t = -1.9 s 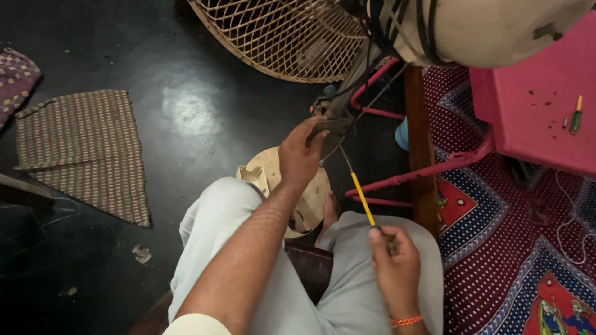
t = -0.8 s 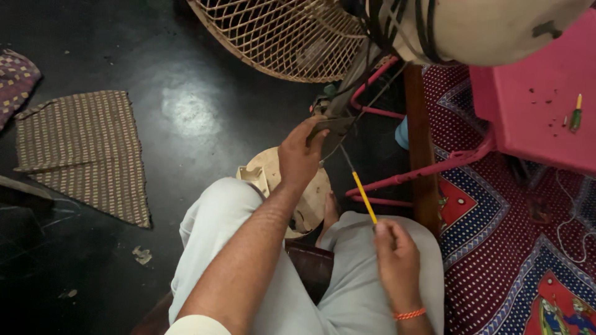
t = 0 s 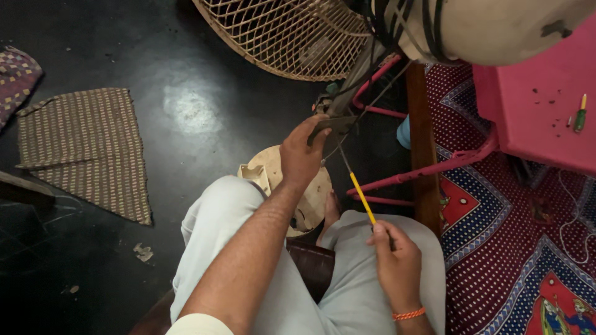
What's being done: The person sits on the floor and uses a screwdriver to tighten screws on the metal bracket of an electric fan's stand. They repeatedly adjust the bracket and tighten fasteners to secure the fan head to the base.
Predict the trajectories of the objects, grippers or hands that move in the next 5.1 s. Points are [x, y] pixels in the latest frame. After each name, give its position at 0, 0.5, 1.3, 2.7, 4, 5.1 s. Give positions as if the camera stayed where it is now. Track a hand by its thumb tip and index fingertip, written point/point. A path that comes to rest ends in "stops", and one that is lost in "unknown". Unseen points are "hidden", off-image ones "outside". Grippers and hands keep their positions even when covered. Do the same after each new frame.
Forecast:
long yellow screwdriver with green handle: [362, 197] [368, 195] [364, 198] [388, 204] [363, 135] [358, 132]
right hand: [378, 227]/[372, 225] [380, 225]/[379, 231] [372, 228]/[380, 227] [368, 217]/[368, 216] [337, 133]/[340, 138] [339, 131]/[340, 135]

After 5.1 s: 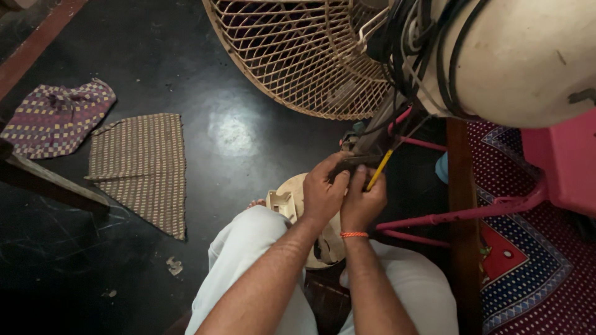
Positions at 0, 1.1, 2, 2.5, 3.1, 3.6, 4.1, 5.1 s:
long yellow screwdriver with green handle: [380, 168] [383, 174] [379, 172] [378, 172] [372, 171] [369, 172] [364, 168] [357, 164]

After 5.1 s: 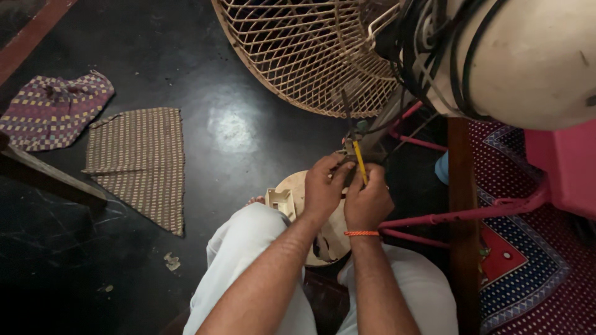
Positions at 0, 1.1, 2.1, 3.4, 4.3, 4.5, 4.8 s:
long yellow screwdriver with green handle: [359, 161] [362, 243] [373, 245] stops
left hand: [349, 165]/[347, 159] [353, 166]/[343, 153] [352, 166]/[343, 153] [367, 188]/[382, 190] [367, 185]/[374, 186] stops
right hand: [358, 169]/[365, 168] [368, 267]/[370, 250] [382, 266]/[381, 249] [386, 261]/[377, 246] [381, 280]/[386, 263] [387, 279]/[380, 264] [392, 274]/[384, 260]

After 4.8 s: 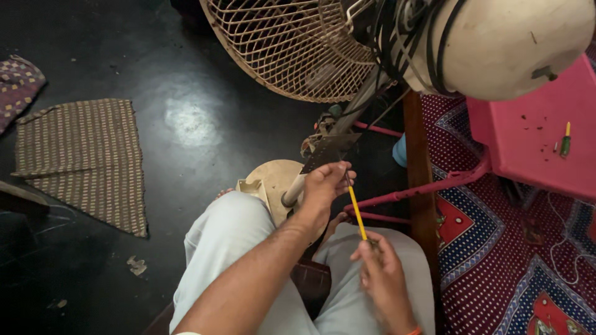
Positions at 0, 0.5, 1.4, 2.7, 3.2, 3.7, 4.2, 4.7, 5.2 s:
long yellow screwdriver with green handle: [358, 213] [357, 208] [446, 225] [505, 281] [505, 283] [509, 275] stops
cream pedestal fan with metal bracket: [352, 111] [352, 111] [355, 111] [350, 108] [355, 108] [354, 106] [358, 101] stops
left hand: [341, 166]/[348, 167] [341, 160]/[340, 167] [313, 147]/[309, 142] [329, 148]/[318, 141] [329, 149]/[322, 138] [329, 148]/[320, 138] [324, 148]/[318, 139] [320, 144]/[317, 141] [319, 144]/[318, 141]
right hand: [371, 243]/[363, 232] [375, 235]/[357, 229] [449, 265]/[441, 253] [499, 307]/[512, 311] [497, 309]/[513, 312] [400, 214]/[402, 206] [335, 146]/[337, 150] stops

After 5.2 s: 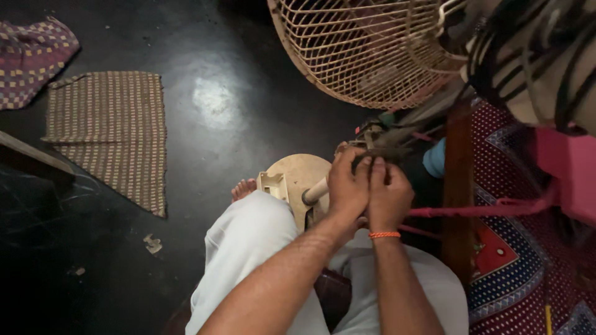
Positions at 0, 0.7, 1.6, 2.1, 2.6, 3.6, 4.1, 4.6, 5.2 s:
long yellow screwdriver with green handle: [548, 319] [548, 319] [548, 319] [544, 311] [408, 241] [402, 240] stops
cream pedestal fan with metal bracket: [421, 118] [410, 123] [411, 120] [409, 118] [416, 120] [412, 122] stops
left hand: [365, 159]/[364, 155] [370, 162]/[366, 155] [376, 160]/[369, 153] [377, 163]/[368, 149] stops
right hand: [379, 161]/[376, 167] [380, 162]/[370, 167] [507, 274]/[513, 267] outside/[528, 333] [412, 278]/[411, 256] [405, 275]/[407, 251] stops

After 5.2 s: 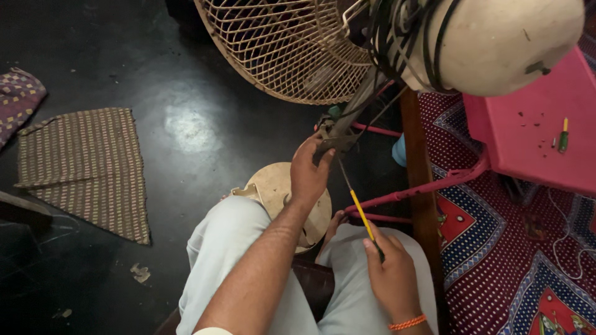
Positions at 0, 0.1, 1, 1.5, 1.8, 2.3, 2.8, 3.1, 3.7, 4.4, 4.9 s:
left hand: [332, 150]/[324, 143] [332, 150]/[325, 143] [329, 148]/[324, 141] [330, 148]/[325, 140] [330, 150]/[323, 140] [331, 149]/[323, 140] [329, 148]/[319, 133] [328, 148]/[320, 137] [327, 149]/[318, 137] [326, 150]/[311, 139] [332, 158]/[337, 155]
right hand: [366, 240]/[368, 222] [366, 242]/[368, 222] [367, 245]/[363, 226] [373, 247]/[371, 230] [376, 250]/[379, 234] [373, 247]/[369, 241] [368, 248]/[360, 233] [371, 250]/[373, 226] [366, 245]/[370, 228] [367, 240]/[372, 225] [374, 239]/[380, 225]

